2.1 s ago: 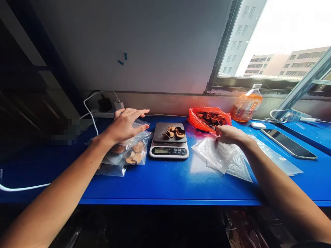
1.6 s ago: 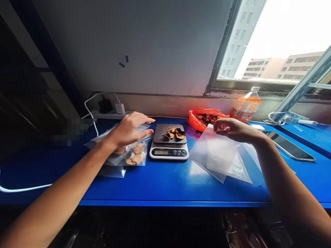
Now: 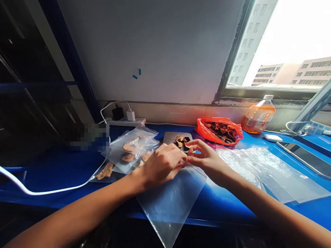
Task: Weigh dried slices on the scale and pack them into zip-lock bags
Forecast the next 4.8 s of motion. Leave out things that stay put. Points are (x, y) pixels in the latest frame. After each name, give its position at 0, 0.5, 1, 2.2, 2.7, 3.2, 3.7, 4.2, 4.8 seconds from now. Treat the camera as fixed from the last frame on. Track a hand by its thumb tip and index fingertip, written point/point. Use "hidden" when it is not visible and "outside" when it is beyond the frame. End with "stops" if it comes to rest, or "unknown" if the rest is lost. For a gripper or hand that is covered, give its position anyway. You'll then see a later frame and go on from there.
clear zip-lock bag: (171, 200) (171, 198) (170, 201) (160, 191) (168, 160) (167, 171) (154, 155) stops
bunch of dried slices: (182, 143) (182, 143) (182, 143) (182, 143) (182, 143) (182, 143) (182, 143) (180, 138) (172, 132)
left hand: (185, 164)/(184, 163) (183, 162)/(185, 162) (184, 163)/(183, 166) (192, 202)/(201, 161) (182, 176)/(183, 132) (183, 191)/(191, 140) (175, 150)/(164, 118) (177, 150)/(167, 123) (178, 146)/(157, 119)
right hand: (185, 161)/(187, 147) (189, 160)/(187, 147) (184, 168)/(182, 154) (188, 202)/(178, 158) (185, 149)/(183, 143) (179, 179)/(169, 176) (175, 145)/(179, 142) (174, 145)/(179, 140) (166, 126)/(166, 132)

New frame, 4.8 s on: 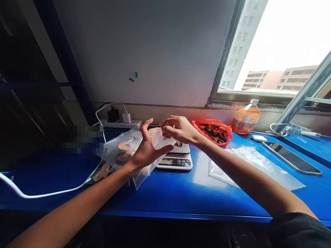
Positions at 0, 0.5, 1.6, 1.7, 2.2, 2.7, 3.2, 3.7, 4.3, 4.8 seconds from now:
clear zip-lock bag: (152, 155) (154, 154) (139, 158) (137, 160) (170, 164) (184, 182) (184, 187) (179, 174) (149, 127) (144, 134)
bunch of dried slices: (169, 133) (155, 131) hidden hidden (176, 172) (184, 190) (183, 197) (178, 183) (145, 145) (133, 147)
left hand: (174, 146)/(154, 121) (171, 144)/(152, 120) (175, 150)/(157, 124) (177, 153)/(159, 125) (164, 136)/(160, 132) (174, 149)/(167, 148) (173, 150)/(175, 147) (165, 149)/(167, 154) (127, 110)/(130, 104) (149, 123)/(149, 121)
right hand: (162, 128)/(163, 133) (156, 111)/(153, 121) (167, 134)/(170, 139) (167, 143)/(171, 149) (187, 137)/(188, 137) (176, 150)/(168, 145) (177, 152)/(175, 140) (189, 145)/(188, 134) (223, 132)/(217, 131) (207, 128)/(205, 127)

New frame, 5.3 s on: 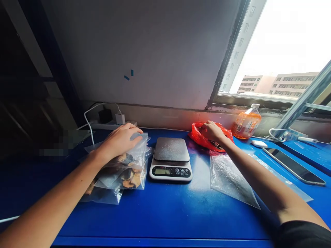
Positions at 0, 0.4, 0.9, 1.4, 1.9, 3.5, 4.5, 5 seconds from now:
light tan dried slice: (203, 130) (204, 125) (161, 146) (161, 146) (164, 147) stops
small dark dried fragment: hidden hidden (201, 186) (198, 181) (188, 156) hidden hidden hidden
dark curled dried slice: hidden hidden hidden hidden hidden (210, 131) (175, 150) (175, 150)
left hand: (140, 136)/(142, 133) (144, 142)/(145, 139) (146, 145)/(147, 142) (148, 145)/(150, 142) (155, 147)/(159, 144) (152, 153)/(155, 143) (153, 155)/(154, 152) (152, 157)/(154, 155)
right hand: (202, 131)/(202, 132) (206, 121)/(204, 121) (185, 140)/(186, 141) (203, 180)/(199, 185) (192, 157)/(190, 158) (211, 133)/(211, 133) (222, 135)/(216, 135) unknown

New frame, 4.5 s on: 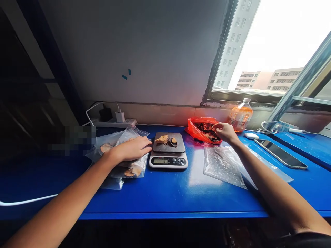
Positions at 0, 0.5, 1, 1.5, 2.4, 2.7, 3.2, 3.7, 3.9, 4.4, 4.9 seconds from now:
brown dried slice: hidden hidden (199, 123) (180, 137) (175, 141) stops
clear zip-lock bag: (222, 164) (222, 164) (222, 164) (222, 164) (222, 167) (222, 167) (212, 166) (209, 165) stops

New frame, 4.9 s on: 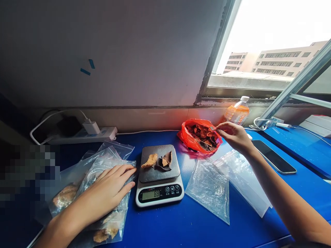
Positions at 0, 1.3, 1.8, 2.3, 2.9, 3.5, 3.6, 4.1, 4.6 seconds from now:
right hand: (215, 132)/(215, 132) (204, 140)/(206, 139) (200, 140)/(204, 139) unknown

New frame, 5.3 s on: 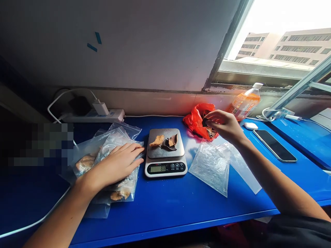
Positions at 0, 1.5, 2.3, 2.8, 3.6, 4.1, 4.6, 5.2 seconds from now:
small brown dried slice: (205, 122) (171, 135) stops
right hand: (207, 122)/(205, 119) (194, 134)/(194, 134) (177, 132)/(177, 132) (190, 134)/(189, 136) (209, 141)/(209, 143) (205, 134)/(201, 133) (205, 121)/(204, 123) (199, 119)/(196, 121)

